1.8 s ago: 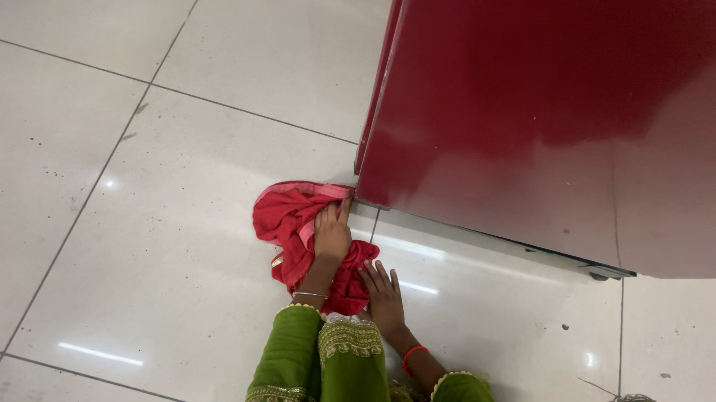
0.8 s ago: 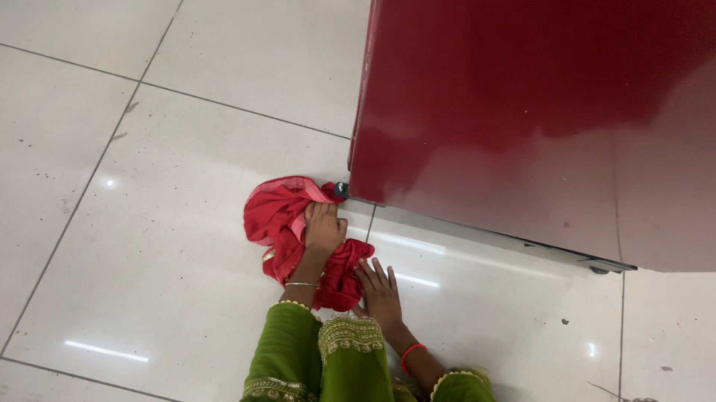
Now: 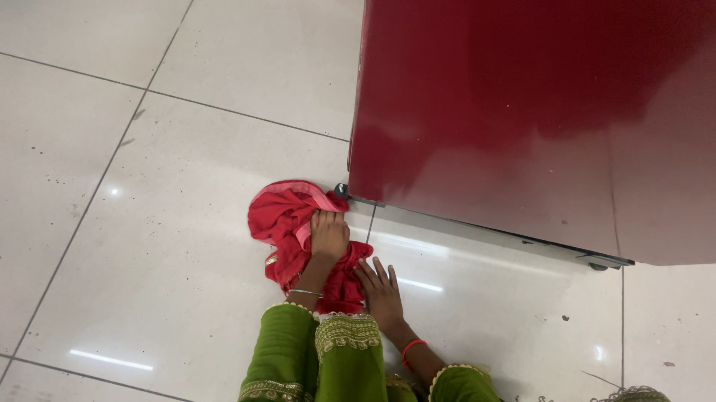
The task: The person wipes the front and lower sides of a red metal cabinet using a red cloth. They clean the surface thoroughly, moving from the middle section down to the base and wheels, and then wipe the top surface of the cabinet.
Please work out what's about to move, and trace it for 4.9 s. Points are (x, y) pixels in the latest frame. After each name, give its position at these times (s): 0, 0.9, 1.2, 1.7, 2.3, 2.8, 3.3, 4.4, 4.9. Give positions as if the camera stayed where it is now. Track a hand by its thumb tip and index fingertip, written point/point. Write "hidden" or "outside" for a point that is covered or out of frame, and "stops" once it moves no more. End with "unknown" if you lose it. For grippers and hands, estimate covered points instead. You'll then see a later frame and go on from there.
red cloth: (295, 239) (313, 222) (319, 219) (319, 223) (327, 224) (327, 225) (331, 218) (431, 265) (470, 259)
left hand: (345, 226)/(341, 213) (354, 200)/(347, 171) (365, 185)/(361, 162) (367, 222)/(367, 187) (376, 210)/(371, 188) (390, 219)/(381, 192) (398, 215)/(396, 190) (511, 224)/(523, 232) (452, 255)/(464, 238)
right hand: (362, 307)/(356, 266) (355, 297)/(360, 263) (357, 295)/(363, 261) (356, 293)/(363, 259) (356, 292)/(362, 260) (354, 291)/(359, 258) (357, 288)/(362, 258) (489, 229)/(481, 209) (617, 255)/(586, 253)

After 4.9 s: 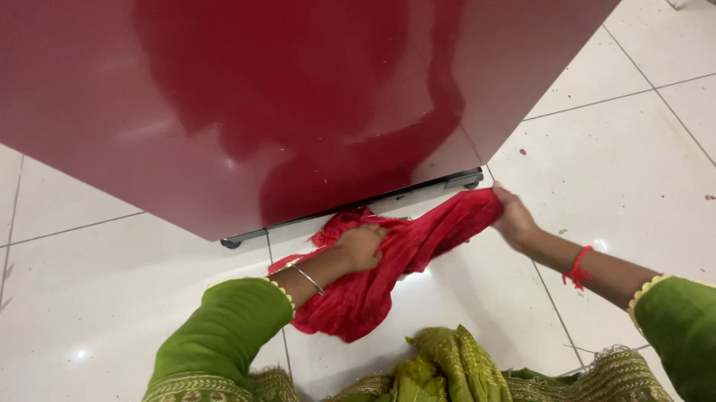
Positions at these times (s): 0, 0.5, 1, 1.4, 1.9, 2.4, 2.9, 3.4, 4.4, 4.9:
red cloth: (392, 251) (418, 235) (413, 239) (409, 241) (410, 245) (413, 247) (389, 257) (382, 260) (387, 243) (376, 249)
left hand: (376, 256)/(380, 235) (367, 239)/(371, 198) (367, 242)/(372, 202) (365, 239)/(374, 203) (355, 242)/(364, 205) (291, 263)/(291, 233) (291, 266)/(296, 233) (286, 263)/(291, 237) (333, 258)/(332, 240) (341, 252)/(342, 235)
right hand: (498, 184)/(478, 195) (474, 207)/(491, 217) (446, 219)/(447, 208) (429, 215)/(418, 212) (406, 205)/(405, 199) (424, 210)/(426, 203) (326, 237)/(325, 233) (328, 228)/(326, 213) (411, 197)/(411, 207) (398, 202)/(407, 205)

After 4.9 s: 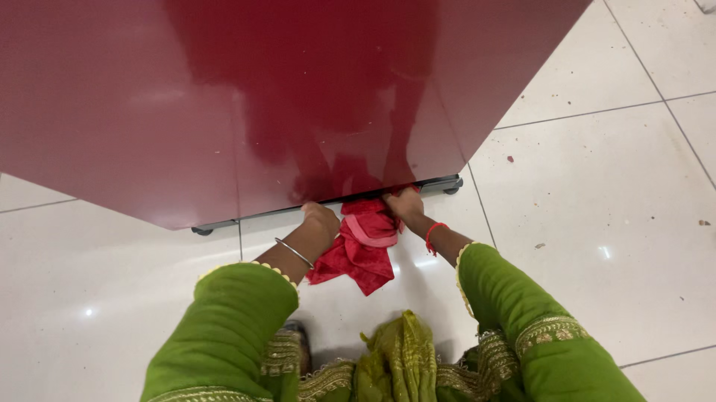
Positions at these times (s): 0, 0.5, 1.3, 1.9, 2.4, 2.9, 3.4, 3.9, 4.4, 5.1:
red cloth: (360, 240) (414, 229) (413, 238) (410, 238) (401, 244) (404, 237) (401, 244) (400, 246) (400, 245) (427, 227)
left hand: (323, 241)/(326, 224) (388, 226)/(399, 200) (387, 235)/(401, 193) (391, 237)/(402, 194) (396, 238)/(405, 194) (393, 234)/(404, 202) (392, 238)/(407, 193) (389, 241)/(402, 196) (388, 235)/(403, 191) (388, 231)/(403, 189)
right hand: (386, 194)/(395, 198) (511, 203)/(505, 191) (438, 169)/(434, 157) (445, 172)/(444, 165) (453, 180)/(462, 171) (406, 196)/(436, 189) (424, 181)/(420, 175) (443, 189)/(433, 182) (433, 198)/(426, 198) (470, 179)/(442, 193)

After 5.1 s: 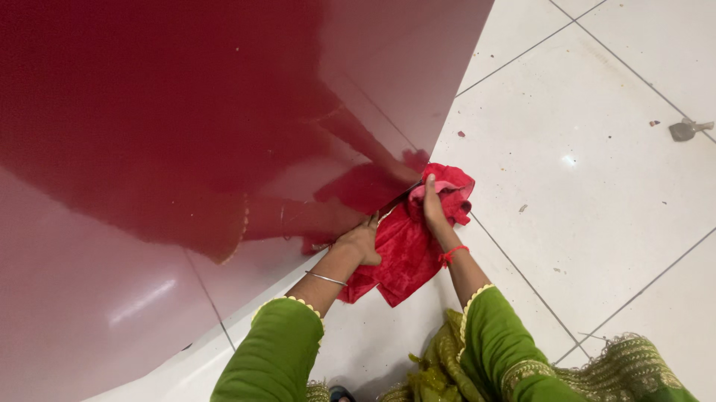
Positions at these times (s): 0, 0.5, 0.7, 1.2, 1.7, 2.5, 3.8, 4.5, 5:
red cloth: (408, 237) (406, 237) (408, 248) (408, 241) (407, 249) (409, 247) (408, 263) (409, 264) (400, 271)
left hand: (372, 260)/(371, 211) (371, 262)/(370, 211) (372, 262)/(371, 211) (370, 263)/(369, 211) (371, 263)/(370, 211) (374, 268)/(373, 215) (345, 283)/(350, 235) (347, 283)/(352, 244) (351, 281)/(353, 256)
right hand: (431, 173)/(410, 196) (427, 182)/(411, 203) (425, 196)/(411, 220) (425, 174)/(413, 189) (432, 208)/(419, 224) (399, 212)/(408, 212) (412, 204)/(415, 203) (377, 235)/(380, 235) (427, 203)/(394, 191)

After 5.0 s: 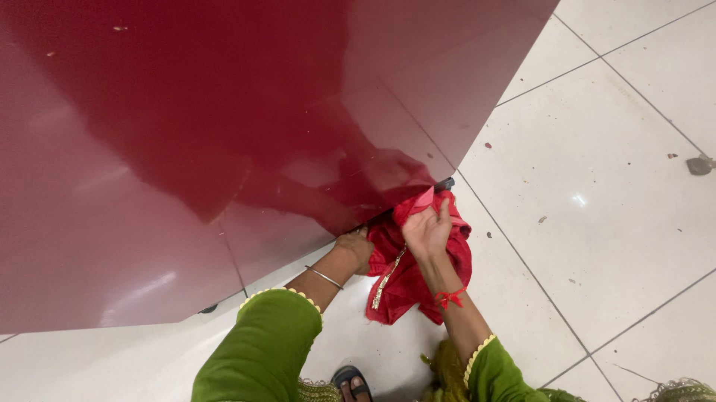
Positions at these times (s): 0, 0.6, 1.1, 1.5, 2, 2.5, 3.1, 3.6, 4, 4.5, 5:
red cloth: (414, 259) (405, 256) (440, 114) (410, 159) (424, 96) (353, 165) (369, 177) (241, 86) (174, 179) (275, 128) outside
left hand: (362, 267)/(365, 246) (358, 272)/(361, 261) (356, 279)/(360, 269) (354, 277)/(360, 269) (334, 304)/(336, 296) (353, 326)/(358, 317) (338, 297)/(343, 292) (404, 271)/(408, 265) (438, 302)/(453, 280) (420, 348)/(442, 316) (714, 115)/outside
right hand: (447, 197)/(418, 183) (422, 202)/(422, 200) (436, 17)/outside (372, 146)/(379, 145) outside (304, 145)/(293, 116) (338, 170)/(330, 138) (5, 201)/(16, 144) unknown

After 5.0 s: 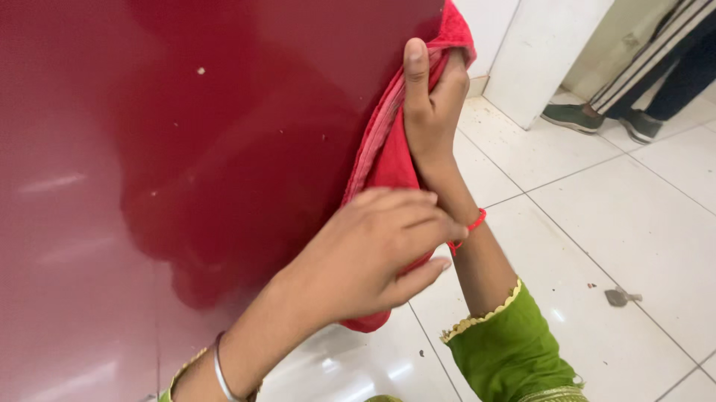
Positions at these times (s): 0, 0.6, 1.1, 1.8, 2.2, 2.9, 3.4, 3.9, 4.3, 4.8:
red cloth: (389, 156) (384, 257) (389, 258) (397, 270) (386, 290) (412, 191) (396, 283) (395, 293) (393, 284) (410, 213)
left hand: (450, 263)/(459, 236) (364, 82)/(354, 32) (353, 88)/(353, 37) (375, 169)/(394, 134) (376, 172)/(402, 143) (373, 177)/(398, 148) (378, 176)/(402, 145) (375, 175)/(401, 146) (374, 177)/(401, 149) (382, 179)/(400, 150)
right hand: (412, 46)/(412, 52) (381, 201)/(369, 201) (380, 200)/(367, 185) (384, 215)/(373, 190) (368, 257)/(365, 247) (427, 127)/(406, 108) (379, 225)/(368, 229) (383, 249)/(370, 259) (398, 216)/(382, 222) (426, 130)/(406, 115)

